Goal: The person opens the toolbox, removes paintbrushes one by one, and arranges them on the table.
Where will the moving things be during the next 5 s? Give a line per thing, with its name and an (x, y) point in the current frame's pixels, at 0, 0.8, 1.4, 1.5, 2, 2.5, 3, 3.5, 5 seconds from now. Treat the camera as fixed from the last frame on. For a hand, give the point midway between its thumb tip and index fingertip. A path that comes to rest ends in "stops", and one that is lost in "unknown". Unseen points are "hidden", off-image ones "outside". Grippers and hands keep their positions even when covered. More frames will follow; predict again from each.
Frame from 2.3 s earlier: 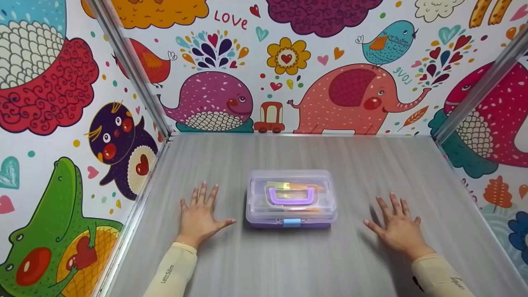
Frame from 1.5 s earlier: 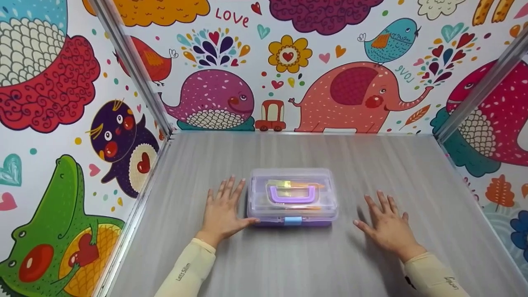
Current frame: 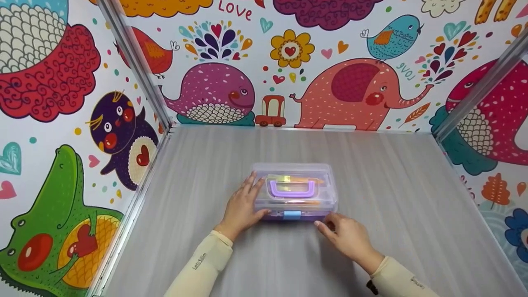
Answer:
right hand: (319, 229) (294, 224) (292, 222) (292, 221) (293, 220) (292, 220) (292, 221) (293, 221) (294, 230)

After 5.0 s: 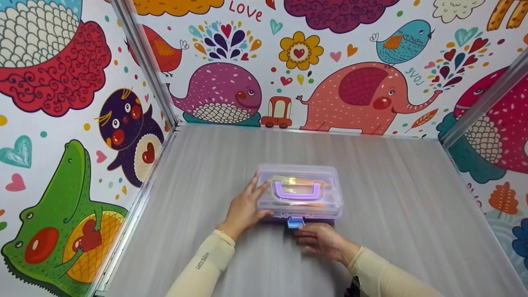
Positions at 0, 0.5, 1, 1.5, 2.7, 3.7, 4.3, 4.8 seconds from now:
left hand: (270, 201) (270, 201) (270, 201) (270, 201) (270, 195) (270, 191) (262, 192) (260, 205)
right hand: (298, 232) (312, 231) (343, 215) (331, 202) (326, 201) (330, 204) (332, 199) (333, 198)

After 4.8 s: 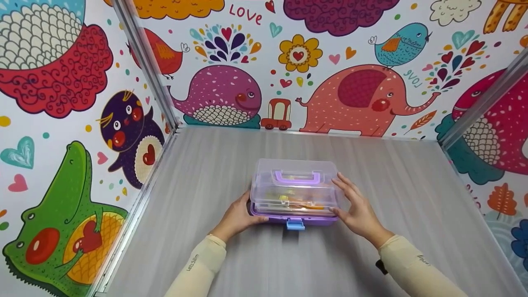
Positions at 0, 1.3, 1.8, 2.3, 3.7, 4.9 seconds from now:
purple toolbox with clear lid: (295, 193) (296, 191) (296, 191) (297, 190) (297, 182) (298, 181)
right hand: (332, 199) (334, 189) (333, 182) (334, 174) (335, 150) (338, 150)

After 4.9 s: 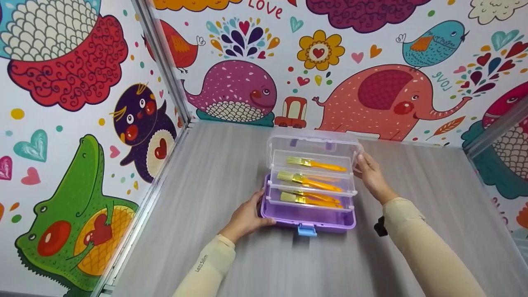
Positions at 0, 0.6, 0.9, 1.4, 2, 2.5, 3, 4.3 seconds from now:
right hand: (356, 155) (354, 157) (353, 158) (350, 159) (345, 161) (346, 164) (343, 167) (349, 173)

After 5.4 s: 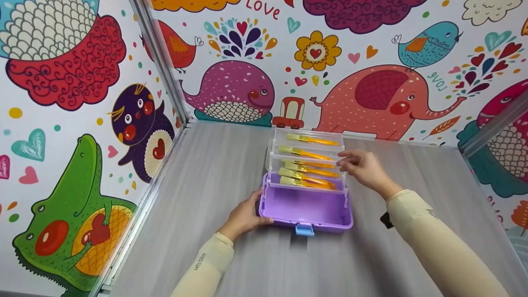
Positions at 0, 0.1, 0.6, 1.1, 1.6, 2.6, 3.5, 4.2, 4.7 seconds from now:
orange-handled paintbrush: (306, 177) (306, 177) (306, 177) (304, 176) (305, 176) (310, 167) (370, 195) (361, 205) (358, 206)
right hand: (339, 164) (331, 169) (315, 178) (306, 182) (307, 182) (316, 174) (373, 201) (362, 210) (360, 210)

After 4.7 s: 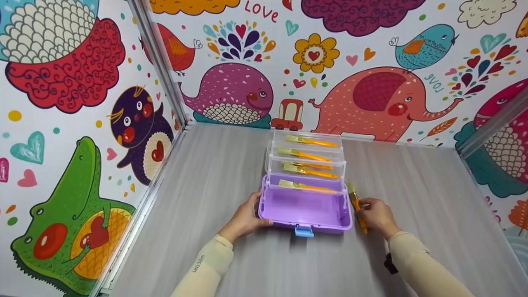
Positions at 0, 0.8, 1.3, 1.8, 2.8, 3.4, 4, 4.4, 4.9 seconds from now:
orange-handled paintbrush: (357, 207) (357, 206) (357, 207) (360, 225) stops
right hand: (359, 212) (361, 213) (362, 213) (365, 190) (315, 183) (312, 188) (313, 190) stops

